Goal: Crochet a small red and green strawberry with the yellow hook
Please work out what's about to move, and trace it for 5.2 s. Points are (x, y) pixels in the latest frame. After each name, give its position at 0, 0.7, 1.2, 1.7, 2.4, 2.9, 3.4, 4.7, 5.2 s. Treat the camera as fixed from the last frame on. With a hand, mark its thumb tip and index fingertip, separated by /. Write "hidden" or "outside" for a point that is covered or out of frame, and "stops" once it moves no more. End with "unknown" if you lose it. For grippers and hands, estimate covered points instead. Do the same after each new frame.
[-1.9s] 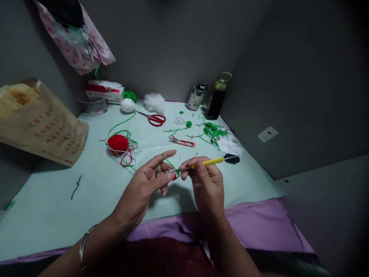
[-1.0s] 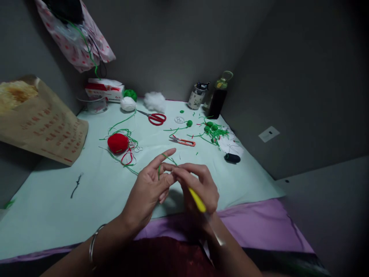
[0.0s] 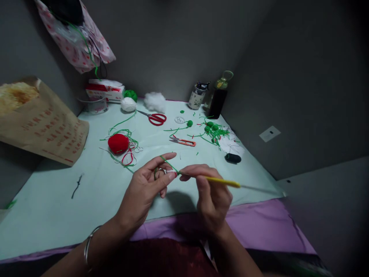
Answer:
yellow crochet hook: (223, 182) (219, 177) (214, 177) (209, 174) (220, 188) (218, 186) (216, 197) (216, 166) (229, 192)
right hand: (197, 176)/(186, 173) (196, 173)/(187, 173) (187, 175)/(179, 172) (191, 169)/(183, 170) (194, 180)/(185, 176) (193, 178)/(186, 174) (188, 183)/(178, 177) (202, 166)/(194, 170) (200, 184)/(191, 183)

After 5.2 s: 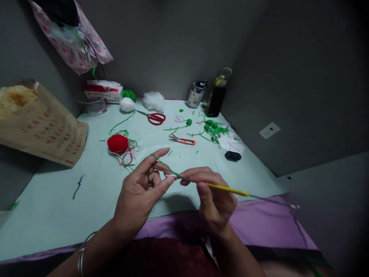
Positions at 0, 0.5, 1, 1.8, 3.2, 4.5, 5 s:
yellow crochet hook: (227, 189) (224, 186) (212, 189) (216, 189) (218, 167) (223, 171) (215, 165)
left hand: (176, 176)/(168, 150) (173, 170)/(174, 153) (176, 169)/(178, 154) (176, 173)/(172, 152) (177, 171)/(177, 157) (177, 172)/(177, 171) (178, 174)/(179, 178)
right hand: (199, 183)/(188, 181) (195, 178)/(183, 174) (188, 175)/(180, 169) (188, 179)/(178, 175) (198, 167)/(189, 169) (200, 168)/(192, 170) (201, 167)/(193, 172)

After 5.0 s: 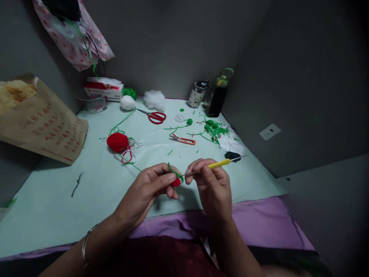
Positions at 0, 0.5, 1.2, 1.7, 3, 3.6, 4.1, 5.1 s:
yellow crochet hook: (217, 165) (213, 173) (223, 181) (216, 171) (220, 182) (205, 200) (212, 176) (219, 177)
small red and green crochet strawberry: (177, 180) (183, 180) (174, 177) (177, 176) (172, 173) stops
left hand: (179, 173)/(180, 177) (185, 178)/(168, 144) (177, 174)/(162, 143) (178, 170)/(174, 150) (176, 172)/(173, 155) (178, 176)/(174, 158) (181, 172)/(177, 152) (175, 171)/(175, 156)
right hand: (203, 167)/(195, 172) (194, 171)/(186, 172) (197, 178)/(186, 174) (197, 168)/(188, 170) (193, 177)/(184, 174) (183, 182)/(173, 176) (187, 171)/(179, 169) (195, 174)/(185, 172)

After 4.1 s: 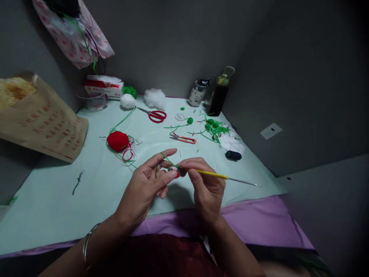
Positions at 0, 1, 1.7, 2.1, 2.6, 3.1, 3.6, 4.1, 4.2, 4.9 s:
yellow crochet hook: (212, 175) (220, 176) (200, 193) (208, 170) (221, 171) (220, 180) (201, 202) (211, 176) (189, 200) (214, 160)
left hand: (181, 170)/(177, 150) (175, 170)/(175, 154) (180, 171)/(178, 151) (179, 167)/(179, 152) (175, 167)/(176, 153) (173, 166)/(173, 152) (177, 170)/(173, 151) stops
right hand: (187, 170)/(179, 168) (195, 173)/(185, 170) (181, 174)/(173, 169) (190, 165)/(182, 165) (197, 170)/(186, 168) (193, 176)/(183, 172) (183, 180)/(174, 173) (183, 172)/(176, 167) (179, 177)/(171, 170) (200, 161)/(190, 164)

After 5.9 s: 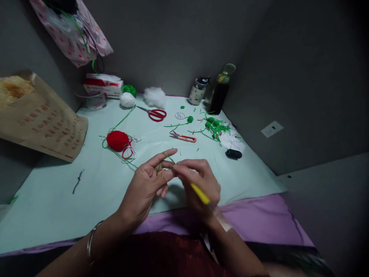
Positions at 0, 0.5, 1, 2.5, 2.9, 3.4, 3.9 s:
yellow crochet hook: (199, 193) (214, 166) (217, 184) (212, 168) (217, 164) (207, 167) (216, 161)
left hand: (180, 169)/(178, 152) (180, 167)/(179, 154) (175, 169)/(173, 153) (180, 171)/(177, 152) (176, 164)/(172, 147) stops
right hand: (182, 175)/(173, 169) (191, 164)/(184, 162) (192, 176)/(181, 171) (189, 166)/(181, 165) (191, 166)/(182, 164) (187, 162)/(180, 160) (196, 162)/(187, 163)

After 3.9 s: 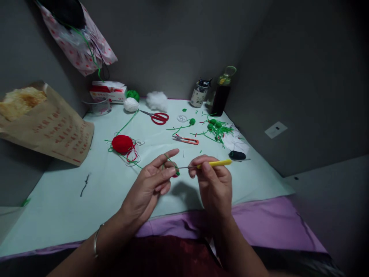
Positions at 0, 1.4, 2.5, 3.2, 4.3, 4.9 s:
yellow crochet hook: (219, 163) (217, 170) (212, 164) (214, 170) (222, 183) (218, 195)
small red and green crochet strawberry: (176, 172) (180, 175) (177, 174) (188, 183) (179, 172) (180, 170)
left hand: (180, 169)/(178, 151) (186, 171)/(182, 150) (179, 162)/(183, 155) (189, 180)/(188, 162) (179, 168)/(176, 158) (177, 165)/(175, 155)
right hand: (199, 164)/(190, 166) (198, 165)/(189, 166) (192, 162)/(186, 161) (192, 163)/(187, 160) (197, 178)/(187, 176) (190, 178)/(186, 174)

